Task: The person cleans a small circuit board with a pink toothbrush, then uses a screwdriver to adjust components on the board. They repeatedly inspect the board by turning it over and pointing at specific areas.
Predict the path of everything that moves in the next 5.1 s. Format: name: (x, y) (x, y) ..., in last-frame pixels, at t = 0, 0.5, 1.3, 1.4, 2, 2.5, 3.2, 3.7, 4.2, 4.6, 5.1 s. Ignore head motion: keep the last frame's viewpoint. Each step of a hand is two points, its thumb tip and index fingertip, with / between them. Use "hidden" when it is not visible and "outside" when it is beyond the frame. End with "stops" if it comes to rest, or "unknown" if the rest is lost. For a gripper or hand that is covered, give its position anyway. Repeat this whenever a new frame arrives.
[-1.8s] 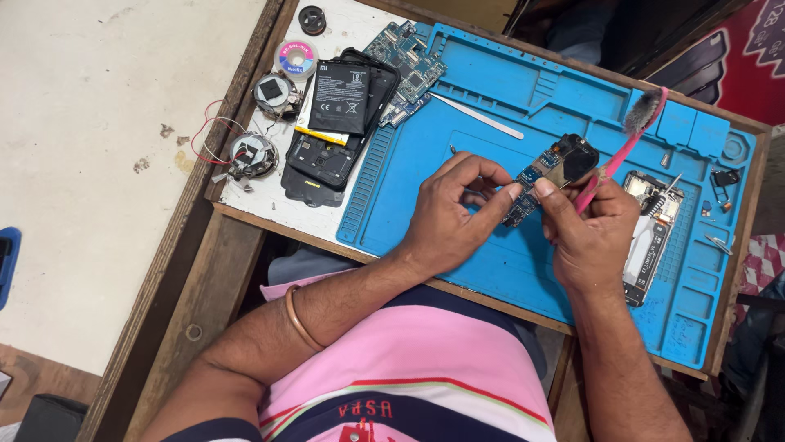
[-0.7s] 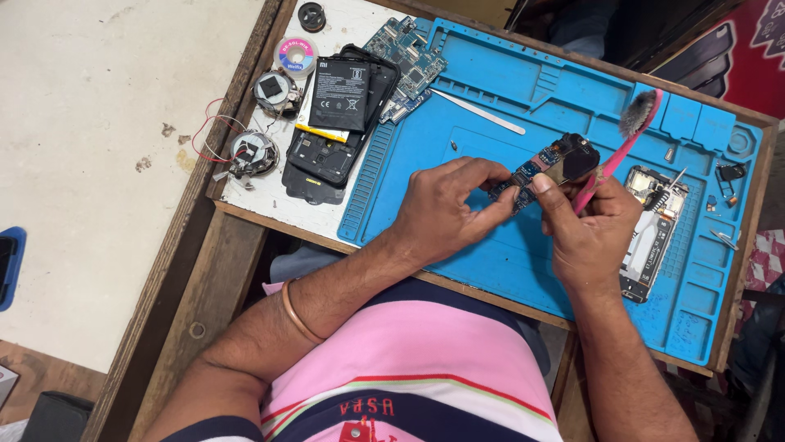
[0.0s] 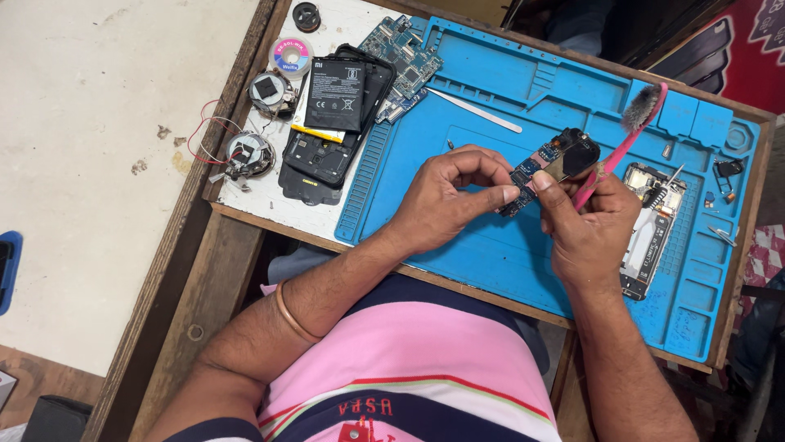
narrow blue circuit board with black end: (548, 169) (545, 168) (540, 175) (540, 176) (539, 175) (533, 176) (541, 173) (549, 172) (551, 170) (551, 169) (558, 166)
pink toothbrush: (619, 151) (616, 152) (610, 161) (611, 161) (602, 162) (594, 161) (618, 149) (625, 148) (625, 149) (626, 150) (633, 154)
left hand: (511, 197)/(508, 192) (506, 186)/(501, 182) (503, 189)/(507, 176) (504, 189)/(508, 176) (505, 188)/(505, 183) (504, 188)/(501, 188) (504, 179)/(514, 176) (512, 201)/(519, 182) (514, 197)/(516, 184) (514, 196)/(509, 173) (521, 204)/(516, 180)
right hand: (540, 179)/(548, 176) (539, 178)/(543, 171) (533, 185)/(540, 186) (535, 186)/(542, 185) (531, 186)/(540, 183) (527, 187)/(536, 182) (544, 182)/(554, 178) (547, 181)/(556, 178) (548, 178)/(561, 179) (548, 179)/(560, 178) (553, 178)/(567, 179)

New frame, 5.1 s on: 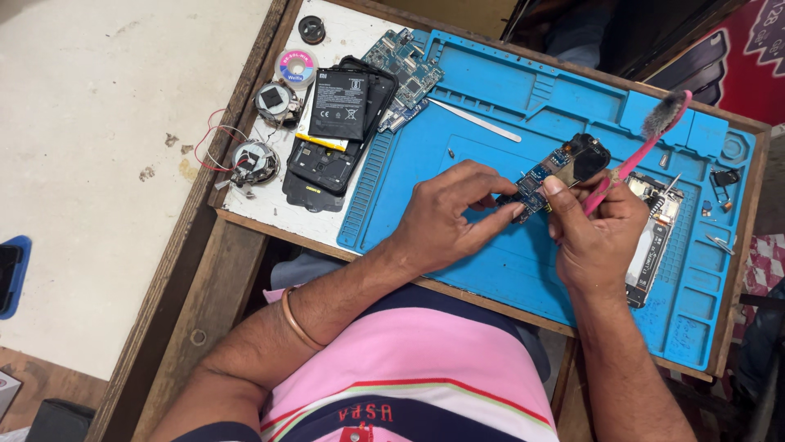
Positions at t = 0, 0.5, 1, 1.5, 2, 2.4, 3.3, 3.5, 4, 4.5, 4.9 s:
narrow blue circuit board with black end: (556, 174) (555, 180) (492, 182) (438, 117) (473, 152) (474, 156) (503, 184) (504, 182) (504, 166) stops
pink toothbrush: (629, 163) (623, 164) (553, 182) (493, 176) (488, 181) stops
tiny white SIM-like card: hidden (471, 231) (471, 231) (471, 231) (471, 231) (472, 235) (550, 184) (536, 189) (505, 194) stops
left hand: (520, 212)/(514, 188) (492, 209)/(494, 192) (493, 164)/(497, 164) (428, 104)/(434, 106) (459, 134)/(472, 144) (460, 135)/(475, 144) (492, 160)/(505, 174) (491, 159)/(507, 165) (488, 159)/(507, 147) (493, 162)/(510, 151) (496, 165)/(512, 151)
right hand: (551, 186)/(565, 187) (561, 186)/(571, 180) (521, 202)/(517, 189) (512, 218)/(518, 191) (478, 242)/(483, 232) (482, 243)/(485, 233) (559, 186)/(560, 181) (545, 192)/(552, 188) (509, 200)/(518, 193) (509, 198)/(519, 186) (508, 198)/(520, 194)

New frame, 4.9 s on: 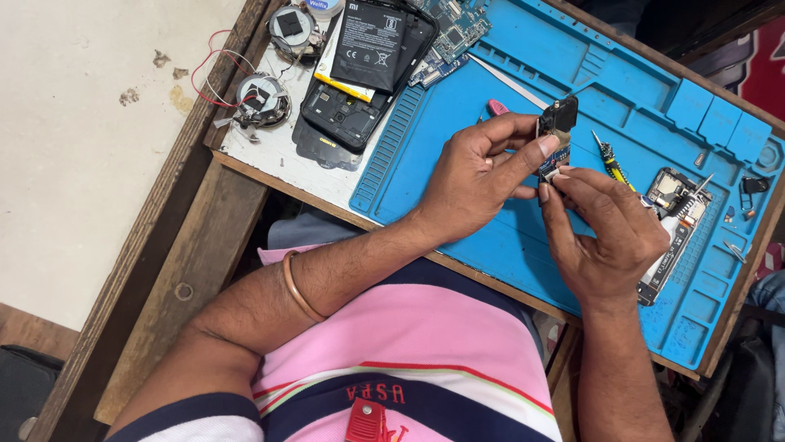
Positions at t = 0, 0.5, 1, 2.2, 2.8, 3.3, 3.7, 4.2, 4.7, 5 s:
right hand: (544, 183)/(561, 181) (547, 184)/(557, 186) (546, 185)/(559, 187) (563, 188)/(574, 190) (549, 186)/(563, 189) (550, 187)/(561, 189) (550, 187)/(567, 181) stops

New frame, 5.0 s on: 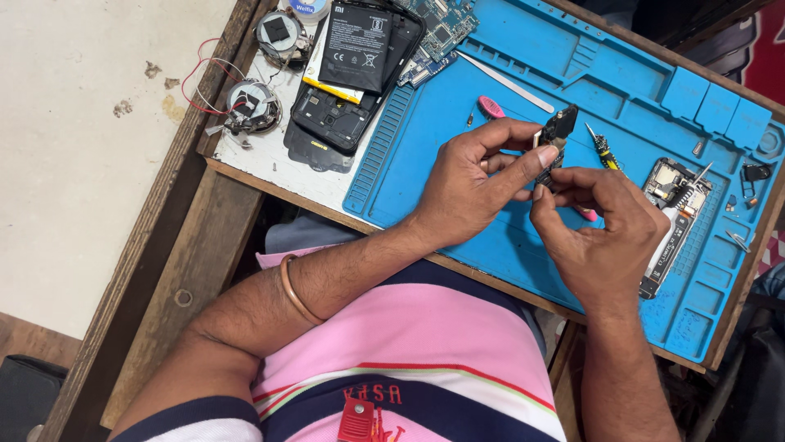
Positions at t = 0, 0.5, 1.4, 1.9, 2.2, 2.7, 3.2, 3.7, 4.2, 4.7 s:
left hand: (544, 157)/(552, 140) (544, 166)/(554, 146) (538, 153)/(548, 137) (536, 150)/(546, 134) (537, 149)/(548, 135) (540, 156)/(549, 148) (543, 156)/(550, 149) (543, 156)/(550, 149) (541, 158)/(547, 152) (531, 140)/(535, 140)
right hand: (540, 184)/(558, 178) (540, 187)/(559, 179) (537, 184)/(553, 177) (536, 190)/(554, 171) (536, 188)/(552, 179) (536, 189)/(557, 181) (536, 186)/(559, 184) (535, 188)/(558, 184) (537, 186)/(559, 175) (571, 178)/(584, 165)

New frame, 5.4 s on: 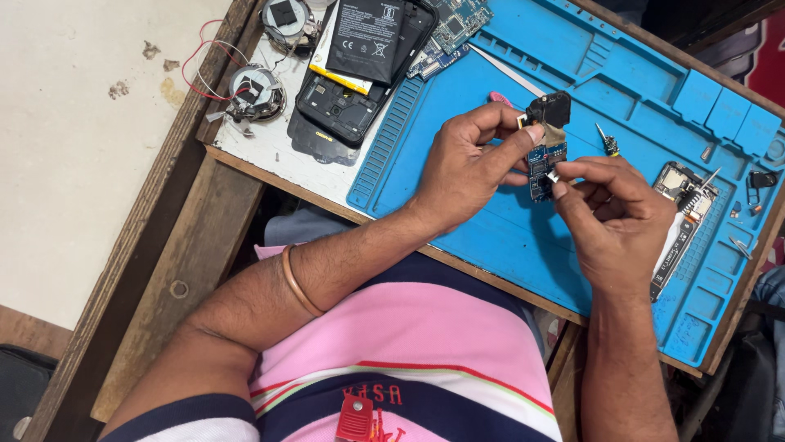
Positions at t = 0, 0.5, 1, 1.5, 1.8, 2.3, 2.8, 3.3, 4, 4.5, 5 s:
narrow blue circuit board with black end: (548, 146) (546, 151) (542, 152) (545, 161) (541, 168) (541, 173) (540, 177) (550, 167) stops
tiny white SIM-like card: (553, 176) (548, 174) (546, 175) (544, 181) hidden hidden hidden hidden hidden (592, 177) (582, 180)
left hand: (536, 131)/(539, 137) (539, 136)/(542, 143) (538, 136)/(540, 142) (541, 142)/(542, 148) (543, 149)/(540, 153) (543, 155)/(538, 157) (545, 155)/(537, 159) (551, 148)/(544, 151) stops
right hand: (558, 187)/(566, 169) (554, 179)/(561, 178) (550, 180)/(558, 174) (551, 184)/(557, 180) (540, 190)/(544, 184) (540, 199)/(540, 187) (540, 202)/(541, 192) (630, 193)/(645, 162) (629, 171)/(633, 169) (602, 184)/(609, 172) (589, 184)/(600, 174)

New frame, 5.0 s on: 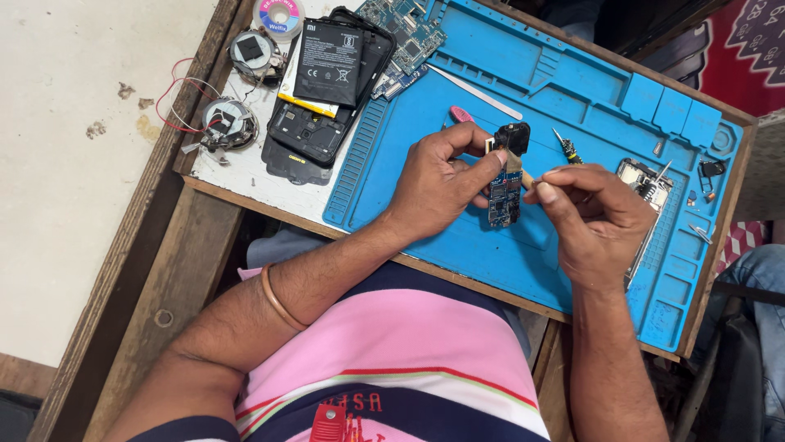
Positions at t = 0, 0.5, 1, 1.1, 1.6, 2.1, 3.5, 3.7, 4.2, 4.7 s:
narrow blue circuit board with black end: (507, 174) (515, 187) (516, 190) (516, 190) (513, 178) (507, 166) (510, 145) stops
left hand: (503, 155)/(503, 159) (518, 170)/(518, 172) (521, 180)/(519, 180) (522, 179)/(518, 180) (511, 161)/(513, 161) (500, 147)/(504, 149) (488, 139)/(481, 134) (488, 141)/(485, 134) (491, 145)/(484, 138) (495, 150)/(486, 146)
right hand: (544, 185)/(552, 175) (525, 187)/(538, 175) (522, 200)/(537, 185) (522, 200)/(535, 185) (534, 185)/(545, 176) (555, 179)/(560, 167) (549, 181)/(570, 158) (543, 173)/(557, 154) (526, 178)/(543, 164) (517, 179)/(533, 168)

